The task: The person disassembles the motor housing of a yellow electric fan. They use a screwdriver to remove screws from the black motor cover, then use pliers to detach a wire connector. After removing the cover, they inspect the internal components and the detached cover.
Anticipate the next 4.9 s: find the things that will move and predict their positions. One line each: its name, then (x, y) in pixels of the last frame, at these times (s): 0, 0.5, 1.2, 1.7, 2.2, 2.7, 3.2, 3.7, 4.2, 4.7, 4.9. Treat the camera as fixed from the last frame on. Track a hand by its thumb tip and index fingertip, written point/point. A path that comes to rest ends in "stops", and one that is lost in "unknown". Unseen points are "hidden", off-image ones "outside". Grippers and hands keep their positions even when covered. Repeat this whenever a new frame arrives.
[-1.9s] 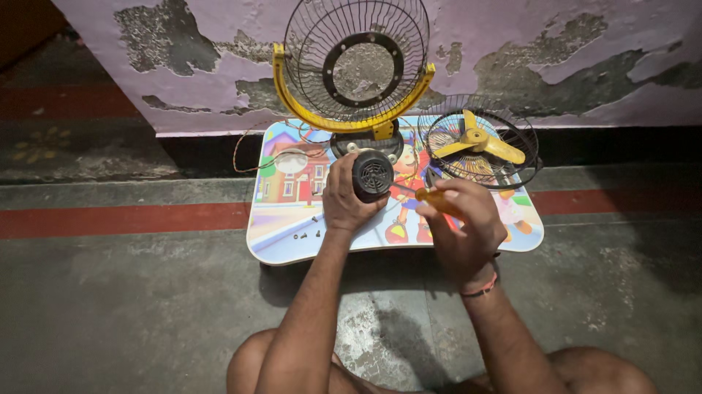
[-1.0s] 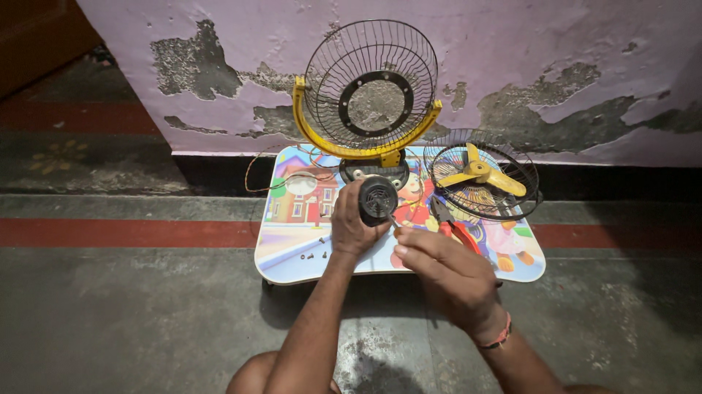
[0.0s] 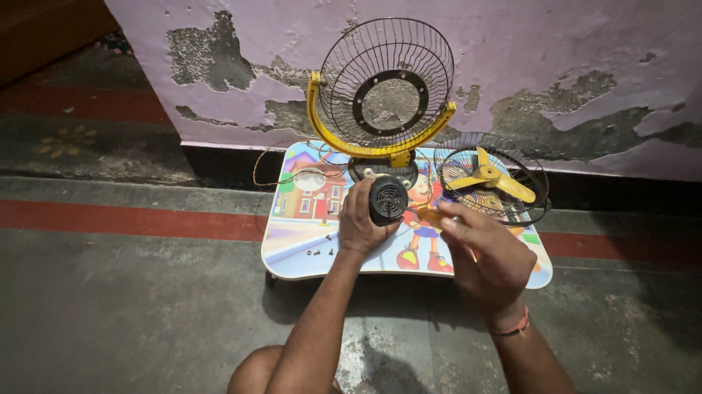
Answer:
orange-handled screwdriver: (428, 216) (431, 225) (444, 227) (442, 225) (446, 246) (447, 240) (447, 239) (441, 230) (427, 232) (444, 230) (446, 230)
left hand: (400, 221)/(372, 178) (400, 220)/(372, 178) (399, 221)/(371, 179) (397, 218)/(371, 178) (400, 225)/(378, 178) (400, 223)/(384, 177) (401, 222)/(382, 176) (402, 220)/(386, 180) (401, 223)/(382, 187) stops
right hand: (437, 231)/(449, 216) (438, 245)/(449, 235) (454, 231)/(463, 214) (451, 236)/(447, 222) (459, 262)/(448, 238) (465, 257)/(453, 237) (462, 254)/(453, 236) (461, 245)/(447, 234) (456, 250)/(458, 248) (461, 236)/(468, 246) (436, 246)/(446, 248)

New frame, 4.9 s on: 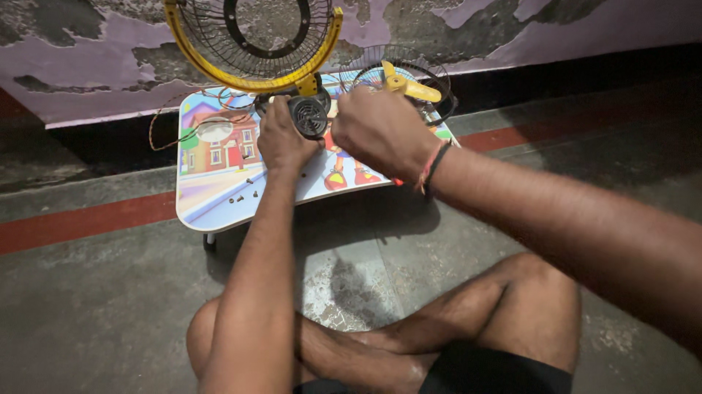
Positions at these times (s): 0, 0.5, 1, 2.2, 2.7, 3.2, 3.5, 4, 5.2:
orange-handled screwdriver: (357, 112) (358, 100) (360, 83) (383, 80) (373, 82) (380, 69) (387, 65) (358, 84) (373, 80)
black motor cover: (308, 117) (316, 110) (323, 109) (328, 102) (321, 105) (321, 103) (314, 112) stops
left hand: (324, 139)/(288, 100) (330, 127)/(301, 89) (328, 107)/(324, 104) (322, 105)/(321, 102) (329, 138)/(311, 94) (328, 128)/(305, 89) (317, 137)/(307, 92) (320, 136)/(304, 89) (322, 133)/(301, 88)
right hand: (352, 135)/(363, 133) (360, 128)/(361, 123) (349, 90)/(354, 58) (390, 81)/(389, 45) (382, 81)/(389, 59) (390, 70)/(401, 42) (387, 75)/(403, 54) (356, 96)/(369, 73) (385, 73)/(395, 62)

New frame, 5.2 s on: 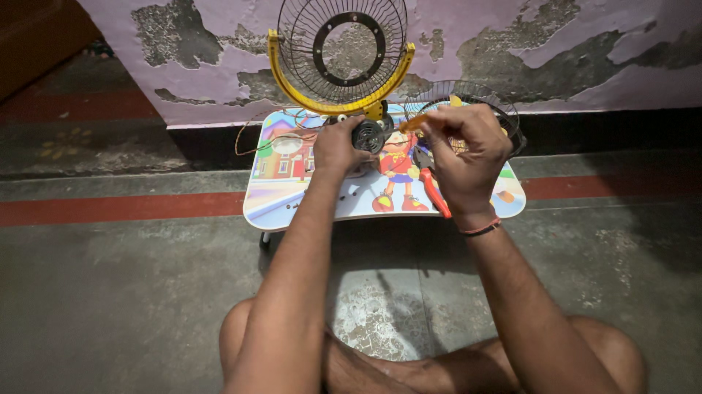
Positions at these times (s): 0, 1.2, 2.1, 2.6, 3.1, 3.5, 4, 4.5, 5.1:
orange-handled screwdriver: (412, 125) (412, 126) (407, 133) (443, 139) (399, 189) (392, 188) (400, 189) stops
right hand: (424, 120)/(434, 112) (422, 128)/(429, 108) (420, 132)/(418, 114) (461, 139)/(464, 129) (403, 205)/(408, 203) (392, 204)/(398, 197) (369, 145)/(371, 138) (366, 144)/(372, 144) (369, 140)/(367, 138)

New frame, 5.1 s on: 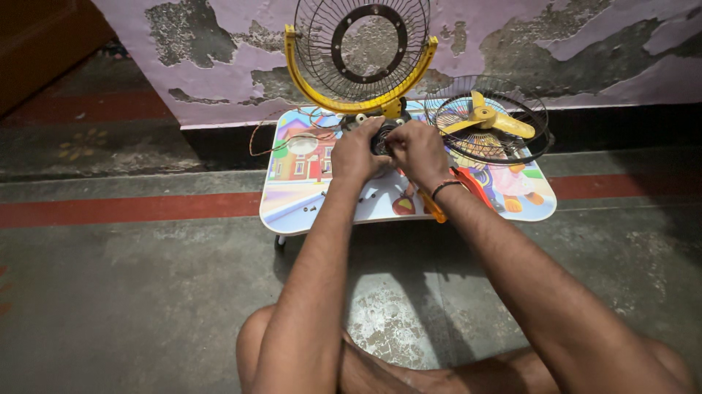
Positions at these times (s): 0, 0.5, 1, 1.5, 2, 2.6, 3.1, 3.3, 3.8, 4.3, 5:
black motor cover: (385, 138) (383, 138) (386, 142) (387, 154) (383, 163) stops
small screw: hidden hidden (407, 150) (401, 193) (398, 200) (395, 204) (395, 203) (394, 202) (394, 202) (394, 203) hidden
left hand: (390, 163)/(380, 119) (388, 161)/(381, 119) (392, 168)/(380, 121) (393, 184)/(381, 135) (392, 197)/(377, 145) (393, 208)/(391, 203) (391, 205)/(387, 201) (391, 205)/(388, 201) (391, 206)/(388, 200) (390, 205)/(387, 201) (342, 190)/(344, 141)
right hand: (391, 142)/(389, 140) (389, 147)/(393, 146) (407, 149)/(413, 148) (404, 192)/(410, 190) (399, 199)/(406, 195) (400, 205)/(407, 203) (401, 201)/(405, 197) (400, 200)/(403, 197) (400, 200)/(404, 198) (401, 200)/(405, 197) (405, 183)/(420, 170)

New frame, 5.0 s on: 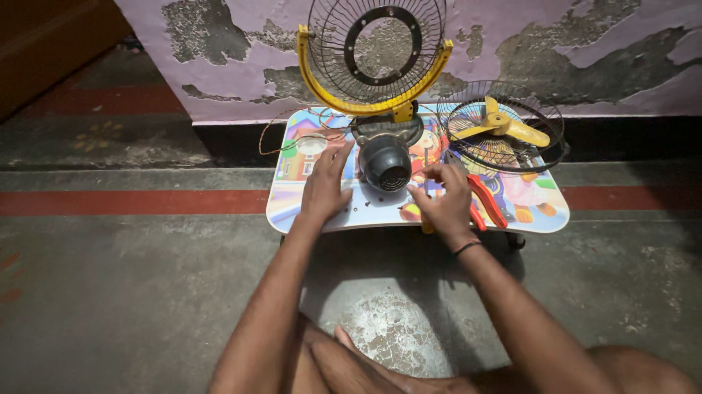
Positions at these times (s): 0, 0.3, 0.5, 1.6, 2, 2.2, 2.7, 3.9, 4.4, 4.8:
black motor cover: (386, 164) (381, 162) (379, 162) (403, 173) (419, 175) (424, 173) (423, 167) (426, 161) (415, 146) (415, 146)
fan motor with wiring: (377, 147) (372, 144) (369, 149) (374, 160) (373, 157) (370, 156) (368, 157) (361, 159) (367, 155) (368, 158)
left hand: (346, 191)/(350, 142) (358, 139)/(359, 130) (362, 142)/(360, 141) (358, 142)/(353, 142) (345, 148)/(344, 150) (340, 152)/(338, 153) (338, 151)/(335, 151) (334, 166)/(330, 166) (345, 171)/(340, 173) (346, 173)/(342, 173)
right hand: (410, 187)/(426, 175) (370, 190)/(401, 140) (365, 190)/(396, 144) (396, 199)/(417, 148) (414, 201)/(429, 141) (426, 202)/(432, 135) (432, 197)/(440, 147) (446, 184)/(444, 163) (403, 184)/(404, 164) (403, 184)/(408, 164)

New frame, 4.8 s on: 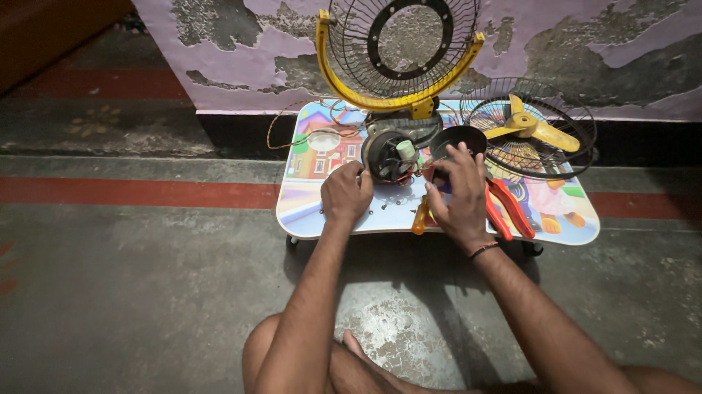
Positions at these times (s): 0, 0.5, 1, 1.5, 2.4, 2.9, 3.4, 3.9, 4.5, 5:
right hand: (429, 187)/(436, 165) (425, 187)/(437, 163) (424, 186)/(438, 160) (427, 185)/(435, 160) (419, 156)/(428, 156) (416, 155)/(427, 159) (431, 155)/(435, 147) (407, 195)/(409, 190) (422, 208)/(429, 202) (468, 191)/(475, 180)

